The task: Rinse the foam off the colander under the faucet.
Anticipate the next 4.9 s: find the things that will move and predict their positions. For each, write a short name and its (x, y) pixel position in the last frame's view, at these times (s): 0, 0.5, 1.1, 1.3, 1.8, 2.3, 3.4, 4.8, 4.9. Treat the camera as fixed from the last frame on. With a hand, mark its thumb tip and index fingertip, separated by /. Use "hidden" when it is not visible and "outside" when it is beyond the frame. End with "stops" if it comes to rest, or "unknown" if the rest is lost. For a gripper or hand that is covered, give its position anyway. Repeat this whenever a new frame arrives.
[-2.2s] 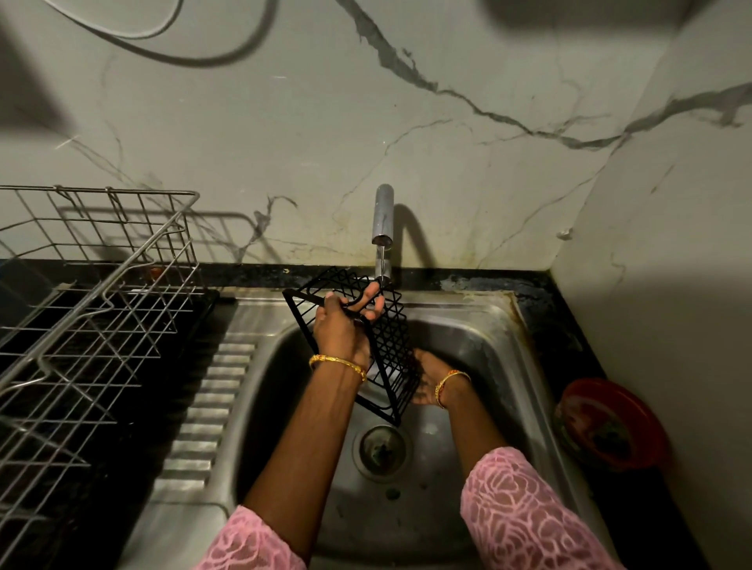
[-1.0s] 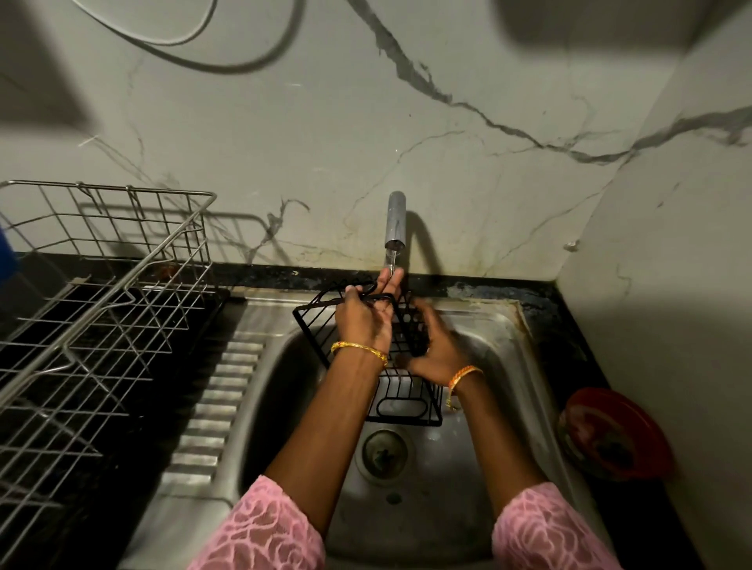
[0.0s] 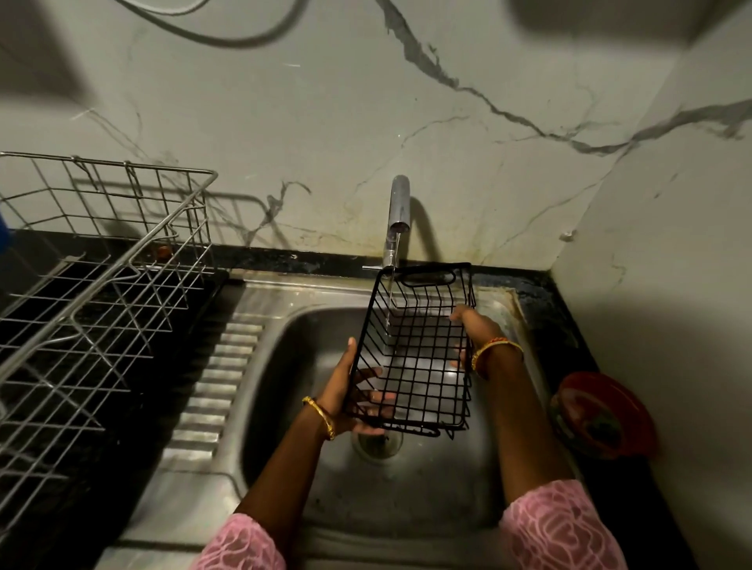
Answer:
black wire basket colander: (415, 350) (409, 360) (411, 356) (419, 338) (435, 317) (422, 342) (409, 346) (366, 340) (360, 343)
left hand: (356, 343)/(386, 375) (358, 351)/(381, 383) (357, 344)/(379, 369) (363, 324)/(386, 348) (383, 292)/(411, 322) (377, 293)/(401, 318) (383, 325)/(393, 325) (322, 378)/(333, 378) (325, 384)/(334, 381)
right hand: (449, 315)/(453, 322) (440, 322)/(446, 335) (454, 342)/(452, 335) (463, 329)/(471, 306) (476, 309)/(486, 281) (457, 325)/(460, 297) (464, 288)/(433, 314) (397, 264)/(395, 275) (384, 263)/(384, 275)

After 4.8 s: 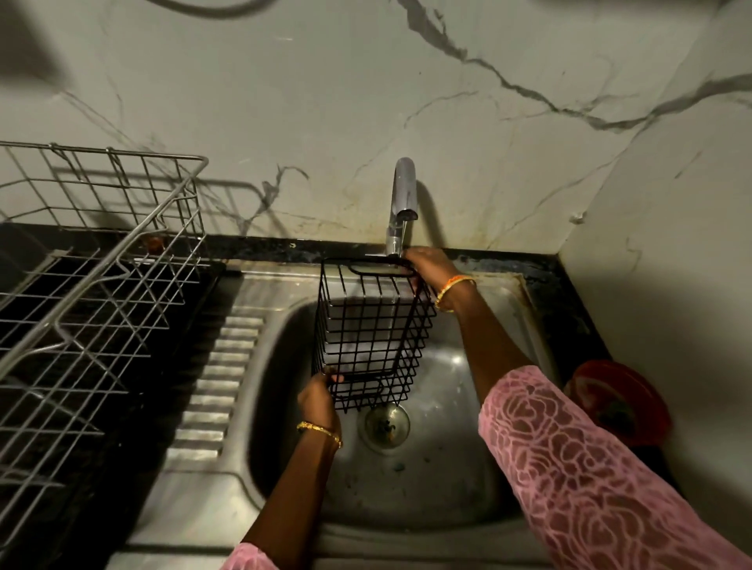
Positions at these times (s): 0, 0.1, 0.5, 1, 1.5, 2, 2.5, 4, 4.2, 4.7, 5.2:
black wire basket colander: (371, 331) (366, 334) (358, 340) (405, 328) (403, 352) (405, 377) (396, 358) (364, 326) (370, 323) (375, 341) (378, 377)
left hand: (327, 370)/(339, 370) (330, 376)/(339, 374) (328, 381)/(337, 373) (355, 357)/(349, 354) (344, 350)/(344, 335) (355, 392)/(361, 395) (369, 347)/(333, 327) (347, 292)/(315, 296) (340, 291)/(321, 300) (326, 349)/(344, 329) (334, 339)/(331, 335)
right hand: (403, 251)/(401, 263) (388, 250)/(389, 264) (382, 261)/(371, 259) (449, 266)/(441, 266) (474, 326)/(466, 329) (487, 368)/(483, 345) (458, 389)/(447, 385) (399, 302)/(394, 305) (405, 298)/(393, 303) (430, 293)/(432, 300) (377, 264)/(386, 240)

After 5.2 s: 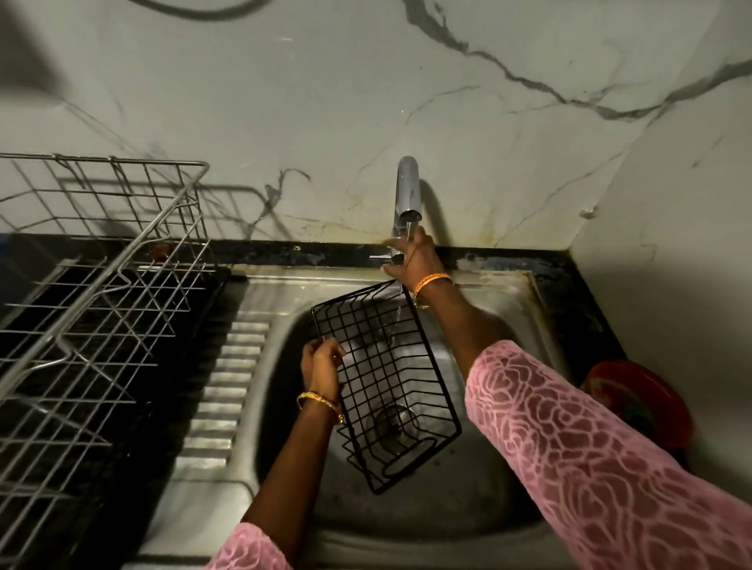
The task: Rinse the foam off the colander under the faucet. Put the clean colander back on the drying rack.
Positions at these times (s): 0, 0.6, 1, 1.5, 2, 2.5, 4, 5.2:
black wire basket colander: (385, 382) (376, 376) (378, 375) (409, 363) (435, 406) (411, 411) outside outside
chrome faucet lever: (381, 256) (393, 252) (398, 246) stops
left hand: (339, 345)/(337, 340) (326, 352)/(328, 351) (329, 359)/(330, 351) (423, 418)/(384, 342) (390, 457)/(429, 390) (400, 439)/(338, 388) outside outside
right hand: (382, 267)/(390, 242) (395, 246)/(396, 247) (404, 262)/(414, 254) (483, 297)/(462, 343) (493, 373)/(496, 401) (489, 415)/(476, 415) outside (26, 367)/(56, 350)

